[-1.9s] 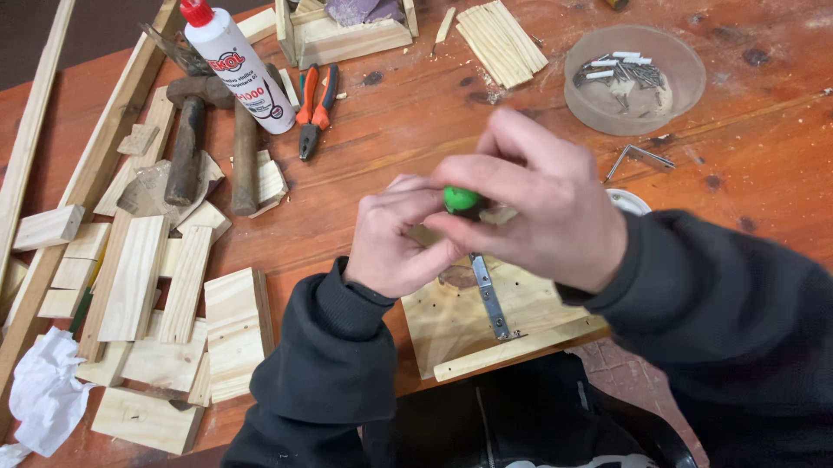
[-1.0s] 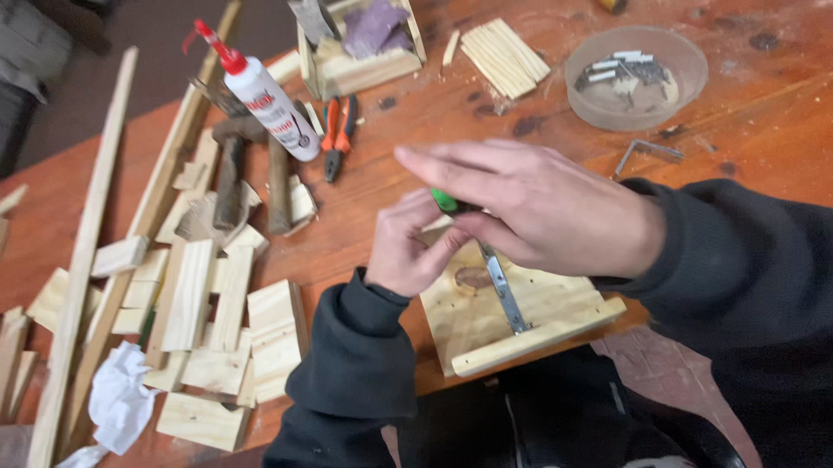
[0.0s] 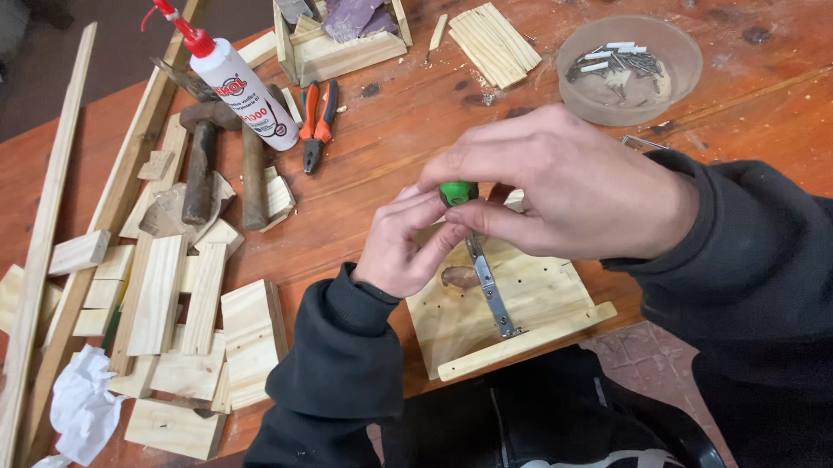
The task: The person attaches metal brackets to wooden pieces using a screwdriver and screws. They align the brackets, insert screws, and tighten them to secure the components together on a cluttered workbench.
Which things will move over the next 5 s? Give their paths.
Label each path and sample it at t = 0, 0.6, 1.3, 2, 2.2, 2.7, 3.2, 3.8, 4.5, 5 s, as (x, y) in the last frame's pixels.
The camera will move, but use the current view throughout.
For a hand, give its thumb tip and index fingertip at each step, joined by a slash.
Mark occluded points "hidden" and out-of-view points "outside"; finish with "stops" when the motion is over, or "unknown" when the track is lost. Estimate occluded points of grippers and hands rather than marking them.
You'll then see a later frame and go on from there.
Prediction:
green and black screwdriver: (457, 194) (441, 182) (449, 177) (456, 172) (516, 173) (650, 233) (590, 248) (519, 178) stops
U-shaped wooden assembly with metal brackets: (497, 292) (497, 292) (497, 292) (497, 292) (497, 292) (504, 280) (512, 277) (500, 277) (491, 283) (488, 281)
left hand: (466, 220)/(462, 219) (463, 218)/(440, 222) (470, 224)/(456, 220) (456, 245)/(444, 228) (459, 252)/(449, 227) (500, 281)/(498, 274) (506, 271)/(503, 265) (478, 263)/(474, 261) (473, 282)/(479, 273) (462, 271)/(472, 276)
right hand: (446, 214)/(422, 184) (427, 211)/(398, 172) (422, 165)/(454, 167) (423, 177)/(448, 170) (495, 167)/(530, 140) (652, 270)/(690, 245) (614, 290)/(614, 274) (594, 227)/(585, 216) (497, 264)/(493, 258) (483, 265)/(477, 269)

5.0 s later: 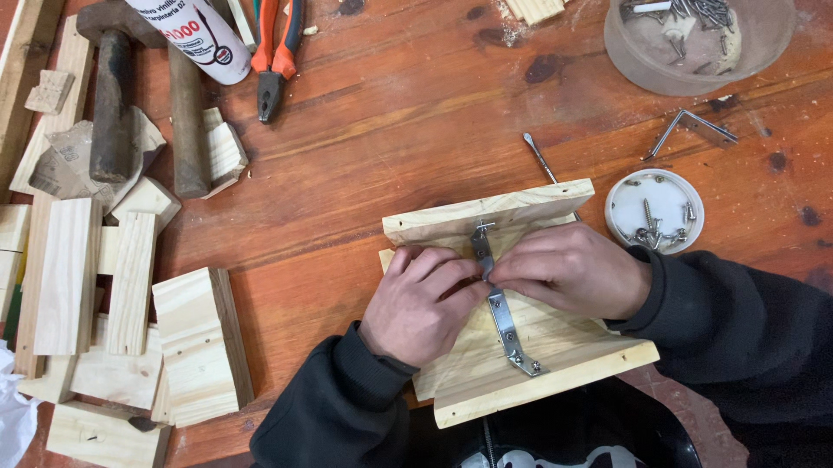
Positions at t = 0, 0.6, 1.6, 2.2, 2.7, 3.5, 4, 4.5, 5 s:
green and black screwdriver: (540, 159) (540, 159) (540, 159) (540, 159) (540, 159) (778, 165) (584, 189) (544, 190) (536, 219)
U-shaped wooden assembly with metal brackets: (508, 306) (509, 307) (511, 305) (514, 309) (520, 303) (550, 340) (534, 322) (521, 315) (524, 314)
left hand: (474, 288)/(484, 290) (477, 289)/(484, 291) (475, 290)/(483, 290) (477, 291)/(486, 291) (477, 293)/(490, 288) (455, 291)/(477, 280) (491, 287)/(503, 276) (498, 285)/(494, 278) (500, 284)/(496, 275)
right hand: (499, 278)/(491, 282) (500, 283)/(503, 280) (499, 284)/(506, 285) (499, 280)/(504, 281) (578, 273)/(592, 266) (824, 207)/outside (678, 223)/(754, 106) (619, 234)/(617, 129) (627, 276)/(603, 187)

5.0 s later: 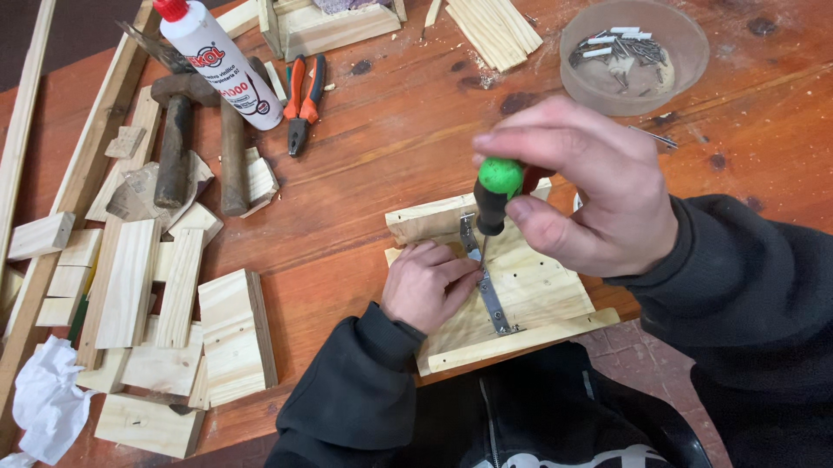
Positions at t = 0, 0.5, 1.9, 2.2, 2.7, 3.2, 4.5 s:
green and black screwdriver: (493, 202) (477, 198) (435, 205) (429, 207) (427, 222) (559, 223) (569, 217)
U-shaped wooden assembly with metal brackets: (492, 279) (498, 286) (488, 304) (488, 304) (488, 304) (488, 304) (407, 191)
left hand: (481, 271)/(478, 265) (479, 271)/(476, 266) (455, 251)/(462, 275) (452, 244)/(459, 262) (445, 248)/(457, 262) (432, 277)/(440, 249) (434, 229)/(388, 222)
right hand: (511, 190)/(488, 137) (446, 225)/(452, 171) (415, 250)/(405, 200) (403, 234)/(387, 204) (402, 253)/(378, 211) (510, 251)/(531, 220) (564, 253)/(564, 242)

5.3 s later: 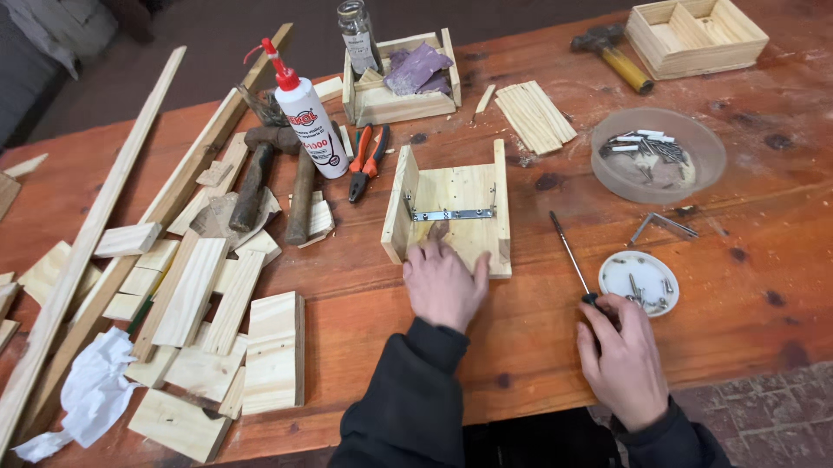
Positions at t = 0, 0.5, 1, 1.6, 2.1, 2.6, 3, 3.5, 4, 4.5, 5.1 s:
rectangular pine block with two holes: (273, 352) (273, 352) (269, 356) (339, 328) (511, 324) (521, 315) (492, 318) (492, 318) (492, 318) (508, 317) (505, 356)
metal L-bracket: (656, 217) (656, 217) (656, 217) (656, 217) (656, 217) (656, 217) (656, 217) (657, 217) (648, 242) (531, 311) (517, 328)
left hand: (488, 250)/(446, 259) (459, 324)/(424, 282) (290, 381)/(223, 368) (338, 371)/(286, 336) (476, 360)/(475, 316) (516, 351)/(511, 291) (672, 313)/(656, 264) (694, 299)/(642, 239) (603, 253)/(605, 246) (486, 328)/(484, 281) (501, 410)/(484, 362)
right hand: (582, 326)/(582, 303) (500, 347)/(493, 340) (311, 361)/(271, 342) (362, 350)/(320, 286) (534, 351)/(541, 296) (551, 335)/(560, 299) (695, 254)/(704, 233) (684, 242)/(683, 229) (678, 279)/(677, 263) (551, 322)/(535, 300) (529, 344)/(528, 324)

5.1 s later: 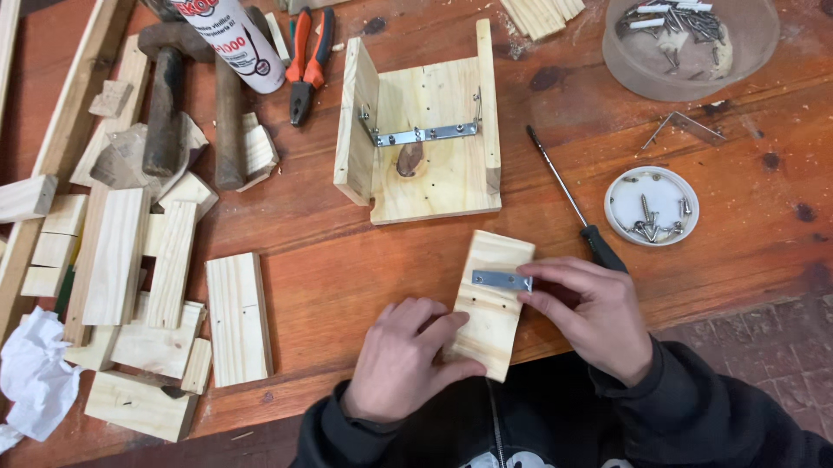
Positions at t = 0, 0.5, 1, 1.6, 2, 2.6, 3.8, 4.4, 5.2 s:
rectangular pine block with two holes: (491, 304) (470, 290) (470, 290) (469, 290) (468, 288) (487, 283) (535, 261) (485, 283) (484, 284)
metal L-bracket: (505, 279) (479, 283) (478, 282) (478, 283) (478, 281) (498, 275) (536, 262) (487, 274) (496, 274)
small silver screw: hidden hidden hidden hidden hidden hidden (645, 217) (498, 271) (502, 272)
left hand: (487, 371)/(467, 317) (494, 364)/(449, 312) (464, 307)/(439, 281) (463, 302)/(439, 281) (463, 303)/(439, 280) (485, 297)/(461, 281) (558, 294)/(541, 288) (484, 288)/(466, 291) (482, 290)/(473, 284)
right hand: (519, 296)/(518, 273) (495, 292)/(489, 267) (492, 290)/(489, 265) (493, 290)/(488, 265) (491, 292)/(490, 257) (562, 280)/(573, 246) (652, 218)/(654, 213) (504, 272)/(505, 267) (503, 270)/(489, 231)

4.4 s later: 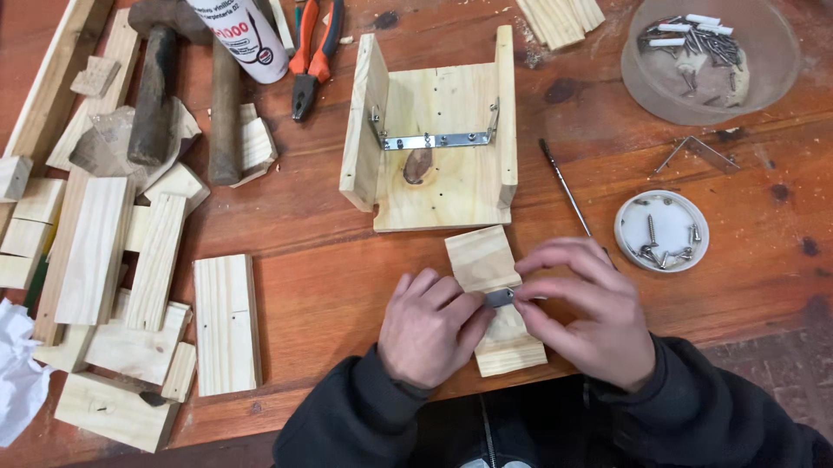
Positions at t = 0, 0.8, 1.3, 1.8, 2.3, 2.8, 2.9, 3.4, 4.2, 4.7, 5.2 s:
green and black screwdriver: (570, 198) (570, 198) (570, 198) (570, 198) (570, 198) (570, 198) (570, 198) (616, 261) (571, 384) (552, 363) (559, 361)
rectangular pine block with two holes: (495, 303) (492, 303) (495, 302) (496, 302) (497, 303) (473, 304) (467, 301) (430, 284) (387, 260) stops
metal L-bracket: (501, 298) (508, 296) (514, 294) (517, 295) (517, 297) (485, 303) (485, 301) (465, 308) (425, 310) stops
small silver screw: (512, 294) (511, 292) (509, 292) (509, 294) (509, 294) (486, 299) (482, 295) (449, 295) (407, 295) stops
left hand: (493, 308)/(474, 310) (490, 309)/(481, 302) (490, 309)/(481, 301) (490, 307)/(482, 299) (487, 308)/(483, 296) (480, 305)/(441, 272) (468, 297)/(434, 264) (429, 293)/(413, 264) (386, 289)/(379, 245) stops
right hand: (520, 298)/(521, 293) (513, 290)/(503, 250) (510, 298)/(510, 287) (507, 305)/(506, 278) (524, 317)/(529, 264) (502, 337)/(501, 277) (494, 331)/(496, 273) (604, 267)/(597, 254) (573, 382)/(563, 348) (557, 366)/(536, 329) (561, 358)/(543, 328)

